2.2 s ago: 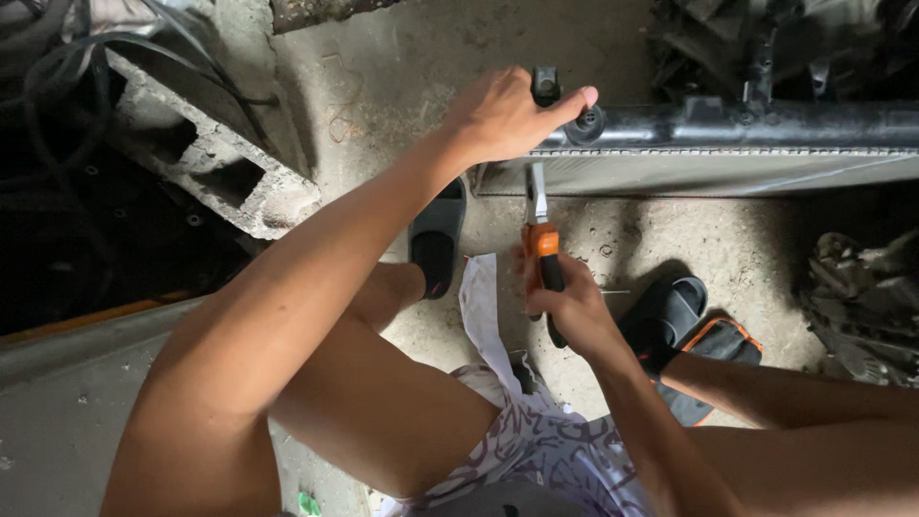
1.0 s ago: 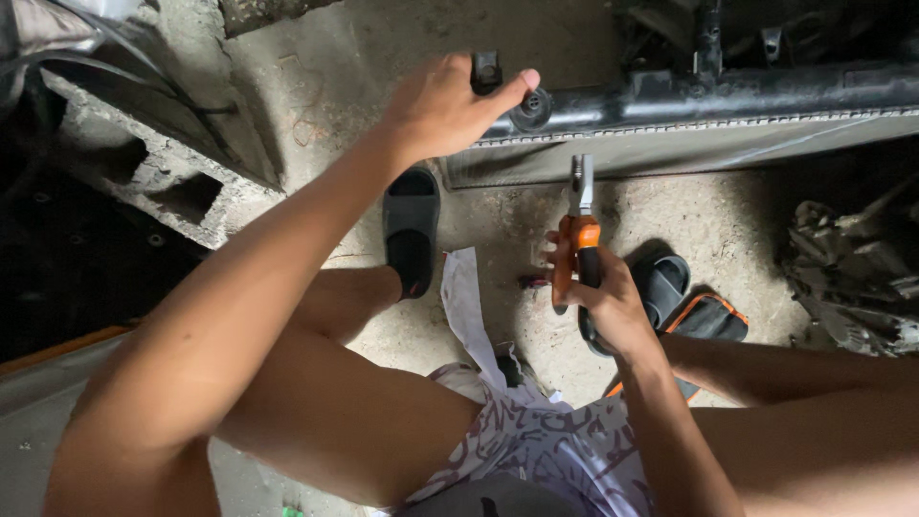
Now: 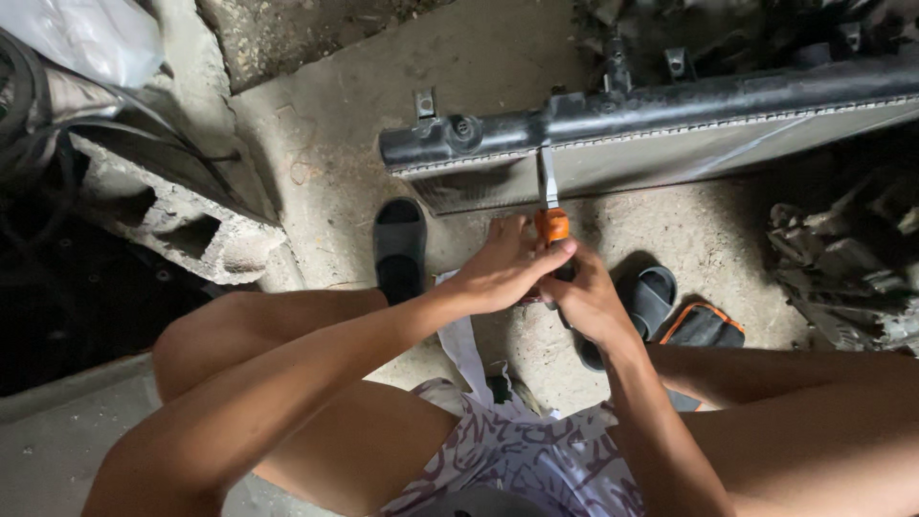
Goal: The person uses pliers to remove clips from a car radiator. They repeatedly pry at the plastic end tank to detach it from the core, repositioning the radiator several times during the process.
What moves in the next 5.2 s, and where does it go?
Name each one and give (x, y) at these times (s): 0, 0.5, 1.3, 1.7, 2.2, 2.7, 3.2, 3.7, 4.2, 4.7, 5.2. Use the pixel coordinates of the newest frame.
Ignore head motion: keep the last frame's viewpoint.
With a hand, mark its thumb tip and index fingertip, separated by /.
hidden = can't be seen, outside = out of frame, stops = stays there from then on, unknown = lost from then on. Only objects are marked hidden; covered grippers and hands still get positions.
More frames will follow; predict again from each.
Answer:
orange and black pliers: (554, 225) (550, 218) (561, 227) (578, 226) (577, 227) (563, 229) (564, 227) (563, 225) (557, 225) stops
left hand: (572, 248)/(538, 227) (572, 231)/(546, 232) (589, 255)/(572, 252) (609, 251)/(589, 247) (607, 250)/(589, 246) (592, 252)/(571, 242) (594, 251)/(575, 246) (592, 245)/(582, 256) (585, 247)/(567, 236) (577, 250)/(563, 236) (583, 242)/(569, 238)
right hand: (542, 285)/(535, 258) (542, 286)/(537, 262) (553, 300)/(548, 282) (569, 301)/(563, 283) (573, 301)/(568, 275) (557, 302)/(558, 267) (559, 298)/(558, 276) (558, 299)/(552, 286) (549, 294)/(543, 278) (543, 297)/(538, 283) (545, 294)/(543, 266)

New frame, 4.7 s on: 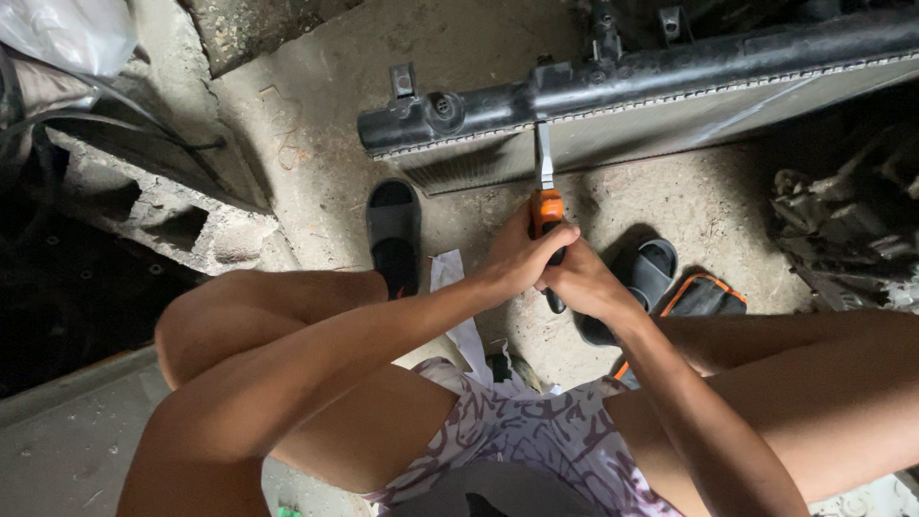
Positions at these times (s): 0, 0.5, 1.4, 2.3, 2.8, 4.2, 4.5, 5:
orange and black pliers: (549, 205) (553, 207) outside (685, 180) (675, 172) (674, 174) (674, 175) (684, 171)
car radiator with black plastic tanks: (712, 99) (712, 99) (755, 94) (695, 98) (691, 96) (677, 98) stops
left hand: (574, 229)/(559, 214) (580, 222)/(565, 217) (711, 109)/(754, 1) (663, 100)/(702, 11) (655, 103)/(695, 17) stops
right hand: (541, 277)/(535, 263) (542, 275)/(540, 245) (864, 255)/(876, 168) (672, 246)/(670, 234) (662, 236)/(655, 218) (657, 221)/(647, 212) (664, 236)/(660, 228) (665, 224)/(656, 208)

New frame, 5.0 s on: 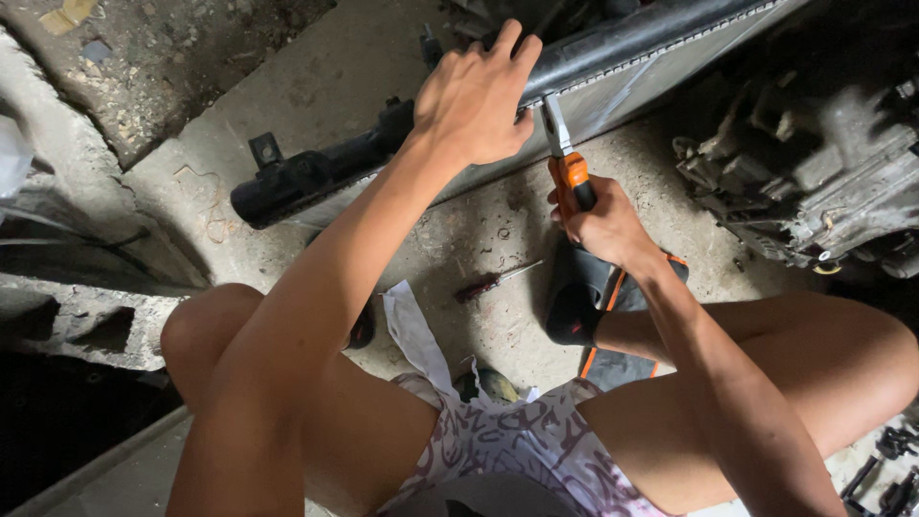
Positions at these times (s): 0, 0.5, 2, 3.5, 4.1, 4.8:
orange and black pliers: (570, 169) (587, 174) (614, 174) outside outside outside
car radiator with black plastic tanks: (536, 111) (537, 111) (533, 114) (560, 114) (564, 118) (574, 110)
left hand: (518, 121)/(525, 41) (518, 121)/(526, 35) (515, 119)/(520, 36) (609, 68)/(571, 27) (608, 67)/(573, 29) (614, 71)/outside
right hand: (567, 221)/(557, 208) (577, 221)/(576, 216) (568, 211)/(564, 201) (638, 194)/(621, 177) (630, 191)/(625, 188) outside

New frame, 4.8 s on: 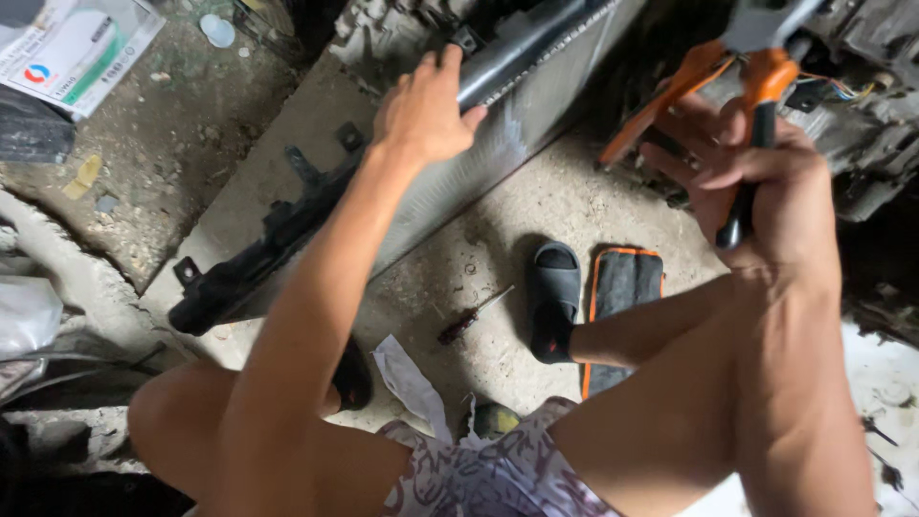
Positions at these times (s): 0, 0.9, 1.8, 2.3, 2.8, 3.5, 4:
orange and black pliers: (740, 72) (831, 57) (787, 52) (669, 106) (589, 178) (470, 280) (470, 280)
car radiator with black plastic tanks: (457, 161) (467, 149) (432, 158) (361, 203) (247, 259) (172, 266) (289, 184)
left hand: (476, 121)/(448, 54) (494, 114)/(444, 66) (423, 144)/(380, 89) (309, 236)/(257, 193) (213, 293)/(155, 264) (147, 296)/(91, 276) (120, 301)/(43, 279)
right hand: (715, 188)/(742, 150) (806, 144)/(836, 115) (755, 132)/(794, 114) (638, 163)/(640, 137) (540, 202)/(534, 219) (442, 213)/(422, 216) (441, 107)/(407, 108)

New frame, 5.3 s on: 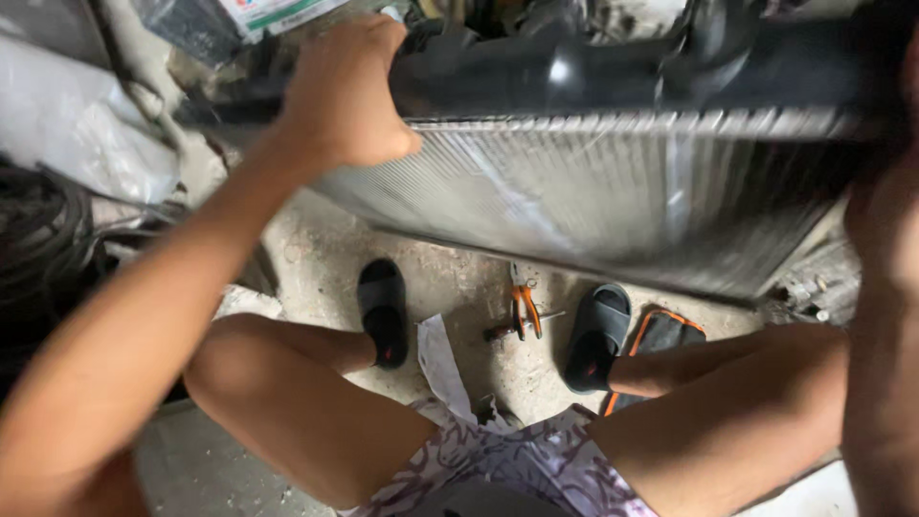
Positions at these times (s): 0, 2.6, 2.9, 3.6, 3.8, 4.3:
car radiator with black plastic tanks: (531, 172) (565, 164) (508, 182) (480, 186) (478, 188) (488, 181)
left hand: (404, 125)/(392, 52) (440, 215)/(405, 83) (371, 199)/(349, 68) (322, 213)/(328, 124) (337, 214)/(341, 132) (367, 199)/(377, 129)

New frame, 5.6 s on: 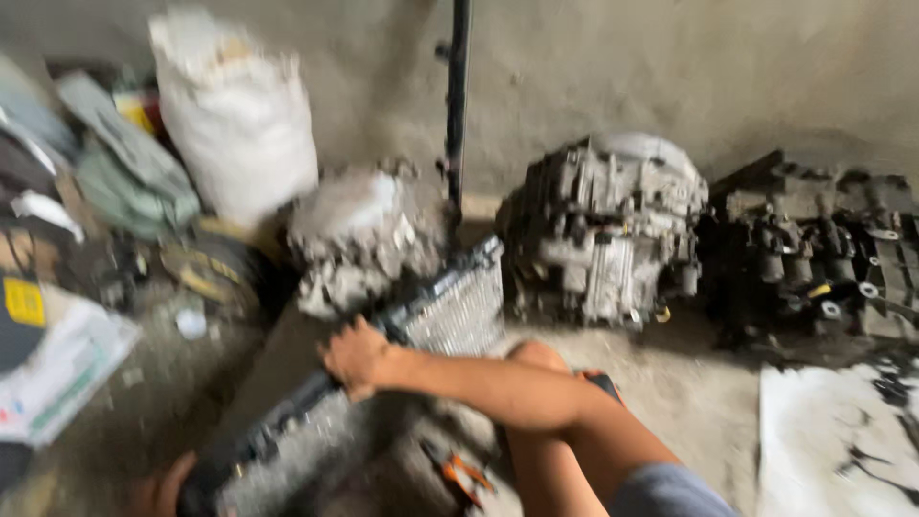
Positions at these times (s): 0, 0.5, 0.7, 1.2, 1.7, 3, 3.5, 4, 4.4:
car radiator with black plastic tanks: (366, 395) (367, 399) (364, 401) (365, 403) (344, 418) stops
left hand: (229, 489)/(195, 439) (236, 498)/(195, 451) (238, 494)/(196, 453) (198, 487)/(144, 455) outside unknown
right hand: (358, 396)/(321, 349) (352, 392)/(326, 356) (349, 392)/(324, 355) (358, 395)/(337, 363) (358, 380)/(343, 359) (362, 384)/(345, 366) stops

